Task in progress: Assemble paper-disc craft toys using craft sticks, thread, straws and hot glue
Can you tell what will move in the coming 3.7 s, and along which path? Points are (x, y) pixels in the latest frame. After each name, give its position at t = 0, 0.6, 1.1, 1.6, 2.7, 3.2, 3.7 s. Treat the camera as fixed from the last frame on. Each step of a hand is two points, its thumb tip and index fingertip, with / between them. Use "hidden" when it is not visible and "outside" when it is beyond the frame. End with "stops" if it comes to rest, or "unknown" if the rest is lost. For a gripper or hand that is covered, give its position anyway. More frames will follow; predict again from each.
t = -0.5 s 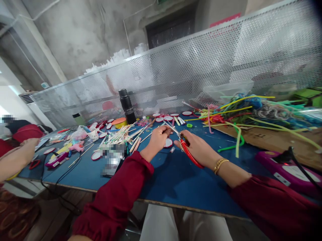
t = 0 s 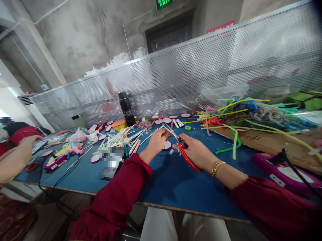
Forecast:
red and yellow handled scissors: (180, 143) (180, 143) (192, 144) (192, 148) stops
pink paper straw: (167, 133) (166, 132) (170, 136) (174, 139) (164, 136) stops
left hand: (170, 133)/(171, 137) (167, 130)/(167, 135) (171, 133)/(172, 139) (178, 140)/(177, 145) (158, 135)/(159, 134) (159, 136)/(158, 138) (152, 139)/(154, 139)
right hand: (174, 144)/(177, 142) (176, 143)/(178, 139) (191, 145)/(199, 145) (175, 137)/(179, 146) (183, 131)/(183, 132) (179, 135)/(183, 139) (178, 138)/(181, 139)

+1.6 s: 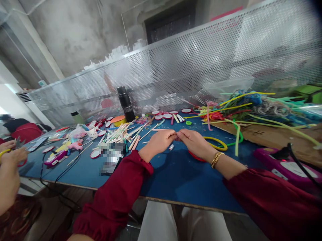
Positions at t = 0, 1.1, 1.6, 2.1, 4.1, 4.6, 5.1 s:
pink paper straw: (175, 135) (164, 131) (164, 130) (164, 130) hidden hidden hidden
small cut piece of pink straw: hidden (185, 127) (183, 132) (182, 132) (178, 133) (173, 128) (170, 127)
left hand: (178, 135)/(177, 140) (158, 130)/(159, 130) (159, 131)/(159, 134) (152, 134)/(154, 135) (181, 132)/(174, 132) (175, 127)/(171, 128) (171, 126)/(168, 127)
right hand: (176, 132)/(179, 141) (184, 126)/(184, 127) (180, 130)/(184, 134) (179, 133)/(182, 134) unknown

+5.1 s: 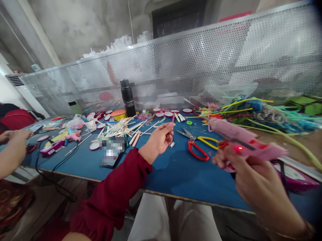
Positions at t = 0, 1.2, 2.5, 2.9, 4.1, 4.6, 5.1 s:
pink hot glue gun: (241, 140) (208, 141) (208, 141) (208, 141) hidden (206, 141) (206, 141)
right hand: (219, 145)/(217, 158) (203, 146)/(201, 156) stops

